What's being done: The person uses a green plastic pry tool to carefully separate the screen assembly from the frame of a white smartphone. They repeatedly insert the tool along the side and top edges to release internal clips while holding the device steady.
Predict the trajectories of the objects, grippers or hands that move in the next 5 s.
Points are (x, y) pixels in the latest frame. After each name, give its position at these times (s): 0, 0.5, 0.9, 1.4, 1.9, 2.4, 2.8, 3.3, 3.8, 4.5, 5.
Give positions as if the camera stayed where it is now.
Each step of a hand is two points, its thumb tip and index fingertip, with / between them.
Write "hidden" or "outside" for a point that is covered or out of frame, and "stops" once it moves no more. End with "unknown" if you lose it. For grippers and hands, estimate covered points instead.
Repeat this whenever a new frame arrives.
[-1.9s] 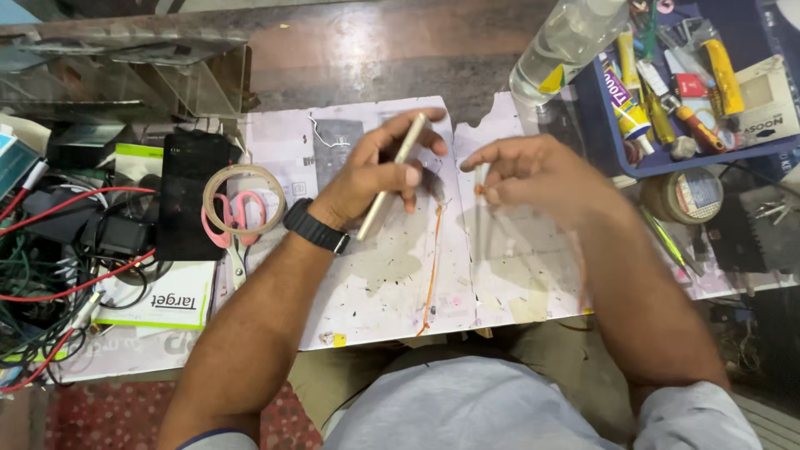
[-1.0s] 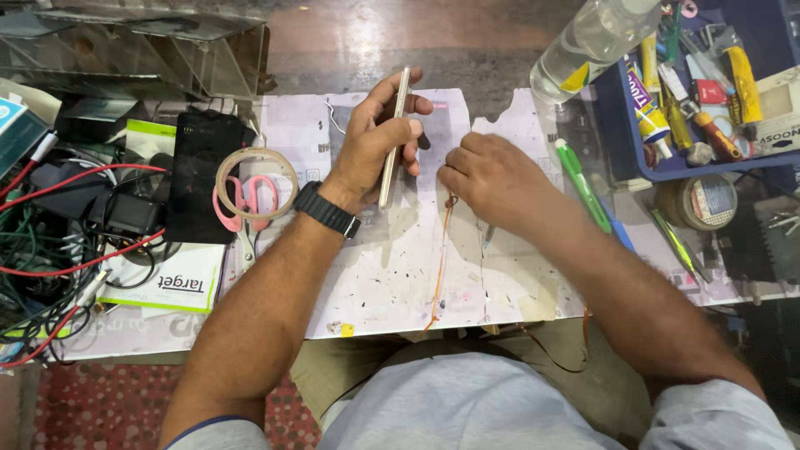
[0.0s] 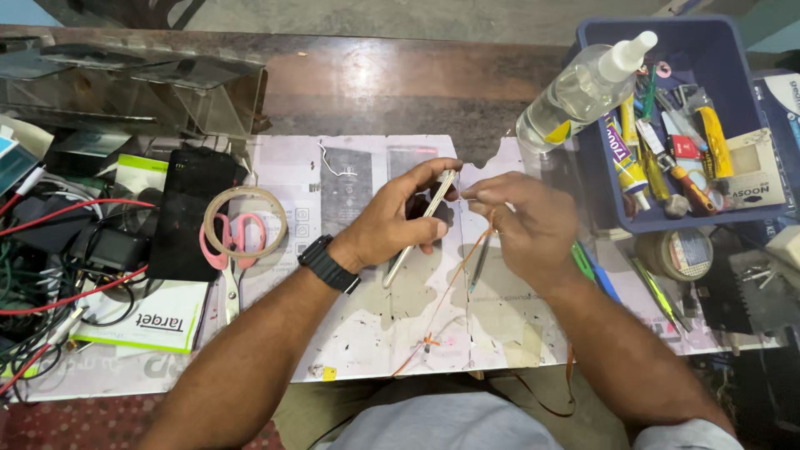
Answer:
white smartphone: (419, 228) (422, 228) (424, 227) (427, 224) (428, 222) (420, 226) (427, 217) (428, 199) (426, 196) (428, 196) (436, 197)
small metal pin on an orange cord: (486, 228) (475, 231) (475, 231) (460, 242) (461, 234) (456, 241) (465, 241) (463, 232) (459, 230) (465, 227) (471, 233)
left hand: (438, 229)/(458, 165) (445, 229)/(458, 168) (447, 228)/(457, 168) (450, 223)/(440, 157) (449, 219)/(436, 153) (436, 234)/(448, 172) (454, 219)/(431, 147) (453, 212)/(430, 130) (446, 211)/(424, 124) (448, 211)/(424, 122) (448, 210)/(431, 128)
right hand: (482, 204)/(488, 196) (473, 204)/(475, 196) (471, 203)/(473, 196) (467, 211)/(466, 202) (465, 214)/(468, 204) (471, 212)/(472, 210) (463, 218)/(466, 214) (466, 212)/(468, 212) (462, 211)/(462, 210) (468, 208)/(466, 210) (475, 206)/(472, 215)

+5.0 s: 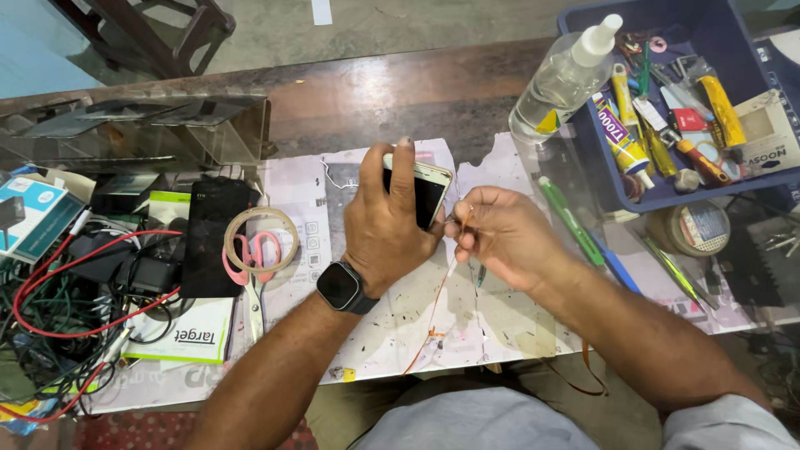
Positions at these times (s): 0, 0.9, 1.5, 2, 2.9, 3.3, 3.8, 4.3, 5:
white smartphone: (421, 202) (426, 216) (400, 210) (420, 229) (424, 229) (424, 230) (423, 228) (422, 223) (424, 216)
small metal pin on an orange cord: (461, 234) (452, 246) (480, 233) (469, 221) (464, 226) (464, 225) (463, 225) (459, 232) (451, 238)
left hand: (439, 213)/(404, 139) (446, 237)/(417, 140) (422, 224)/(408, 136) (434, 246)/(447, 168) (442, 248)/(440, 164) (441, 247)/(439, 164) (441, 247)/(439, 163) (440, 235)/(423, 150) (446, 229)/(412, 144)
right hand: (464, 206)/(461, 216) (452, 227)/(457, 227) (478, 208)/(477, 204) (466, 204)/(459, 198) (459, 208)/(459, 197) (458, 207)/(458, 197) (458, 207)/(458, 197) (455, 213)/(453, 201) (458, 222)/(453, 210)

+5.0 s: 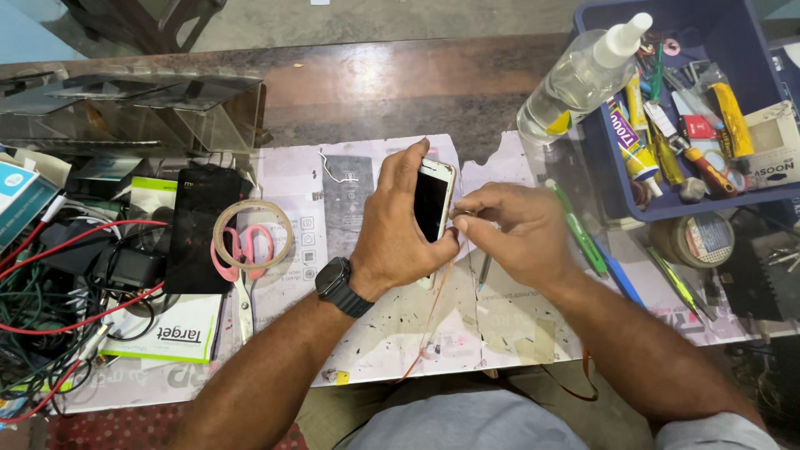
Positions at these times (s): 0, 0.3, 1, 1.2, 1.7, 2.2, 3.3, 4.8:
left hand: (453, 229)/(421, 138) (450, 235)/(431, 144) (454, 238)/(439, 157) stops
right hand: (466, 222)/(462, 210) (468, 212)/(472, 191) (461, 207)/(465, 200) (458, 207)/(465, 200) (460, 204)/(465, 200) (463, 203)/(464, 198) (460, 202)/(465, 201) (460, 202)/(467, 193)

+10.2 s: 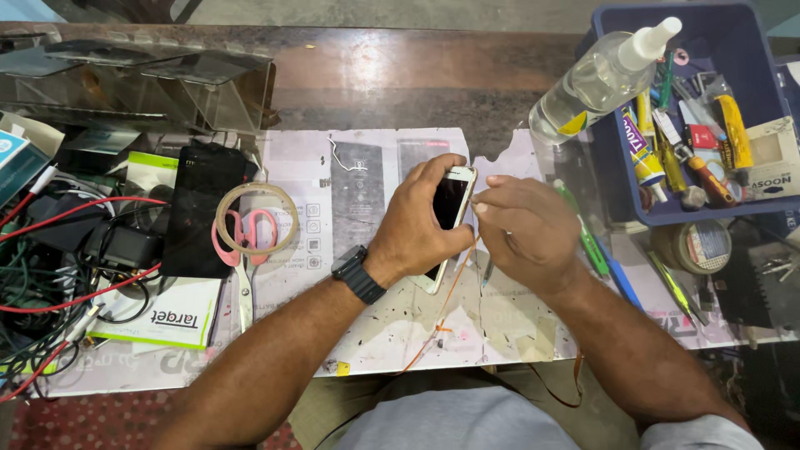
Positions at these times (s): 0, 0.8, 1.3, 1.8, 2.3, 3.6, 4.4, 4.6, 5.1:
small metal pin on an orange cord: (476, 241) (478, 240) (480, 237) (484, 235) (483, 235) (481, 244) (482, 245) (482, 243) (495, 244)
right hand: (476, 208)/(486, 210) (478, 207)/(488, 206) (484, 208)/(491, 205) (483, 207)/(486, 196) (481, 207)/(484, 195) (478, 203)/(481, 198) (479, 204)/(482, 199) (477, 205)/(482, 199) (494, 201)/(499, 196)

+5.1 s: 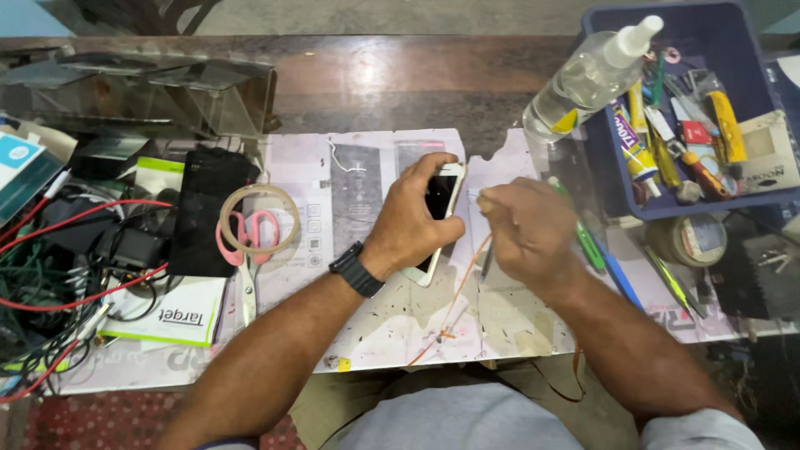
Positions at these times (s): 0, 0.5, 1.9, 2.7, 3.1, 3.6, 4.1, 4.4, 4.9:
small metal pin on an orange cord: (486, 239) (481, 237) (477, 244) (482, 243) (483, 239) (480, 240) (516, 220) stops
left hand: (456, 219)/(451, 159) (457, 221)/(452, 162) (459, 222)/(452, 163) (459, 224)/(453, 163) (457, 224)/(454, 165) (459, 224)/(454, 162) (450, 220)/(455, 162) (448, 224)/(465, 158) (453, 223)/(471, 155)
right hand: (485, 197)/(489, 193) (472, 199)/(482, 194) (475, 205)/(474, 199) (473, 204)/(476, 200) (472, 201)/(478, 198) (474, 200)/(477, 197) (541, 195)/(543, 184) (569, 213)/(571, 201) (612, 235)/(617, 217)

